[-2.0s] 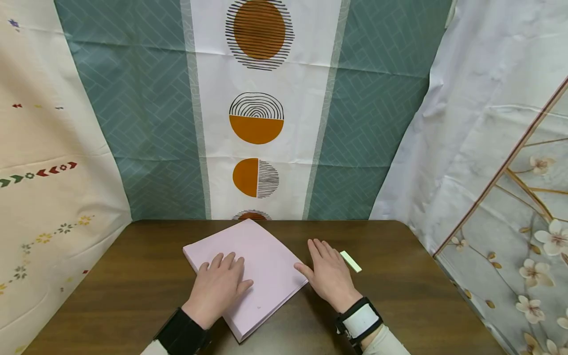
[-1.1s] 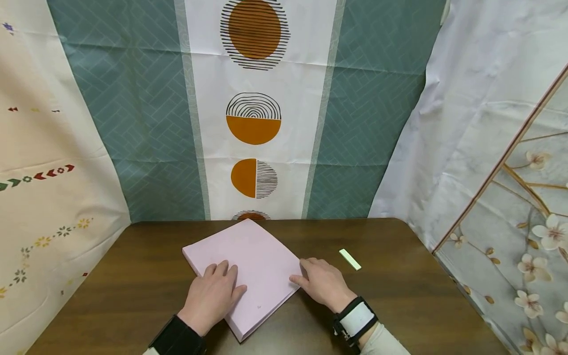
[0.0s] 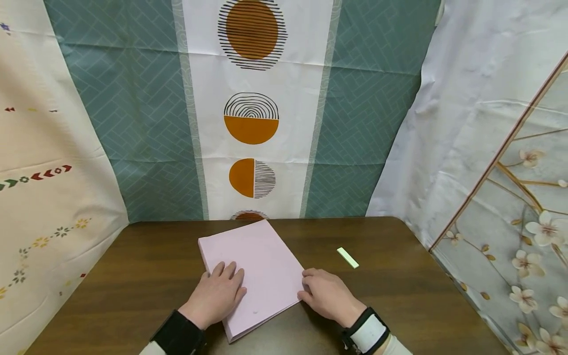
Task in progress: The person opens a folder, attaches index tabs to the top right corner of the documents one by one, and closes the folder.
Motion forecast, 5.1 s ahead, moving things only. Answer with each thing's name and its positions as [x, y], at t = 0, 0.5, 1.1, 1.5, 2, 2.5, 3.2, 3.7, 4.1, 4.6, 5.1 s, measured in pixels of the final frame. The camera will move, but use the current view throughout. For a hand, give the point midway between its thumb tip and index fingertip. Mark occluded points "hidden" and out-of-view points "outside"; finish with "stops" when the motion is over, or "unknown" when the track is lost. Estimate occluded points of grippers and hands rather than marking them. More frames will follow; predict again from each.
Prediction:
pink folder with documents: [254, 274] [258, 274] [263, 269] [268, 267] [271, 265] stops
left hand: [241, 283] [246, 283] [249, 280] [256, 276] [259, 274] [273, 297] [273, 304] [272, 303] [271, 302] [271, 299] [266, 298]
right hand: [301, 296] [303, 302] [304, 297] [302, 290] [300, 289] [300, 287] [300, 287] [300, 287] [300, 287] [300, 287] [302, 280]

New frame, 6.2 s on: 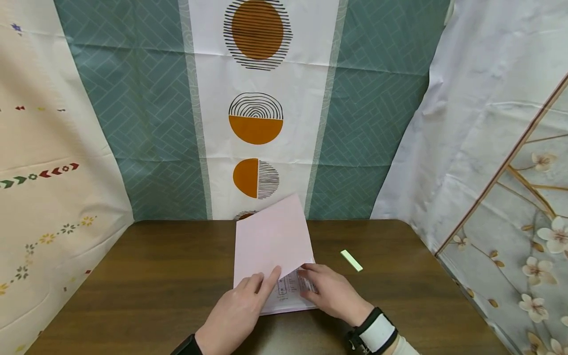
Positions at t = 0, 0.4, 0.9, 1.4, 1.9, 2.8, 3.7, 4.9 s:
pink folder with documents: [272, 258] [272, 260] [269, 262] [262, 262] [250, 262] [236, 257] [232, 262] [232, 269]
left hand: [268, 283] [260, 282] [245, 275] [224, 272] [224, 277] [247, 286] [247, 291] [246, 301]
right hand: [298, 281] [295, 294] [295, 297] [295, 297] [295, 298] [295, 298] [295, 298] [298, 303]

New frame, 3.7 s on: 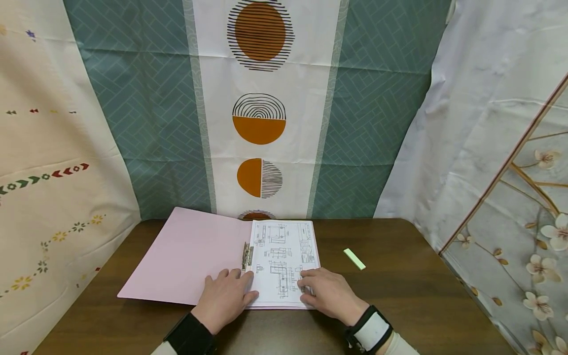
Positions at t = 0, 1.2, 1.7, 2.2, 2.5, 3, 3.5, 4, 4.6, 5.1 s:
left hand: [251, 288] [249, 297] [248, 299] [261, 278] stops
right hand: [298, 295] [301, 300] [301, 302] [301, 302] [301, 302] [300, 301] [314, 284] [338, 262] [350, 262] [351, 263]

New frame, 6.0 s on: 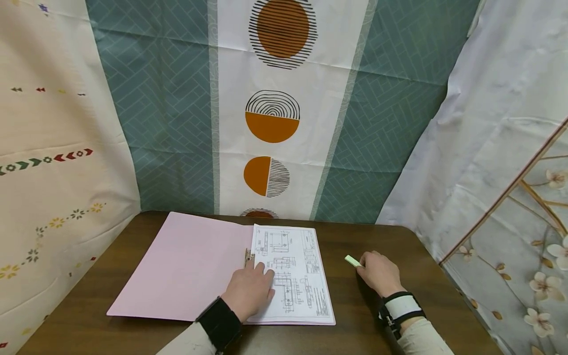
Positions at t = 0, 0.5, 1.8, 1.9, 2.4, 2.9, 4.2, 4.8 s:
pad of light green index tabs: [355, 262] [347, 260] [293, 265] [290, 265] [287, 269] [289, 263] stops
left hand: [268, 284] [268, 284] [285, 270] stops
right hand: [358, 269] [350, 266] [294, 269] [292, 269] [290, 273] [291, 268] [292, 264] [292, 269]

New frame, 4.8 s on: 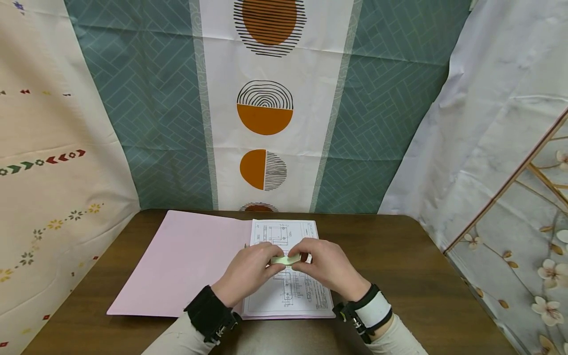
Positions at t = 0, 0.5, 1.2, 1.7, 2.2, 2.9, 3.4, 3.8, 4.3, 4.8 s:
pad of light green index tabs: [286, 260] [287, 264] [288, 266] [281, 265] [278, 287] [284, 327] [283, 326] [281, 317] [281, 324] [279, 324]
single light green index tab: hidden hidden [286, 259] [289, 257] [297, 258] [298, 258] [298, 257] [297, 259] [298, 258] [303, 254]
left hand: [282, 267] [282, 268] [281, 271] [276, 270] [273, 292] [278, 331] [274, 331] [271, 320] [272, 329] [271, 277]
right hand: [288, 264] [289, 262] [289, 259] [294, 257] [302, 256] [302, 255] [302, 255] [302, 255] [303, 255] [308, 251]

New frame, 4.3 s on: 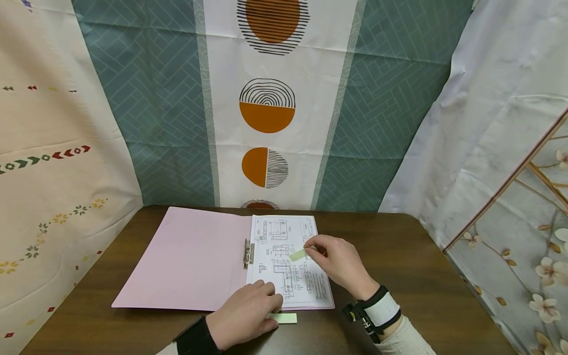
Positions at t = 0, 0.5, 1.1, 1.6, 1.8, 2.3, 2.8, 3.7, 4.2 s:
single light green index tab: [299, 254] [304, 250] [312, 238] [317, 226] [315, 222] [313, 221] [313, 226] stops
left hand: [273, 323] [272, 273] [265, 272] stops
right hand: [303, 252] [309, 247] [320, 238] [318, 224] [317, 221] [316, 219] [317, 227] stops

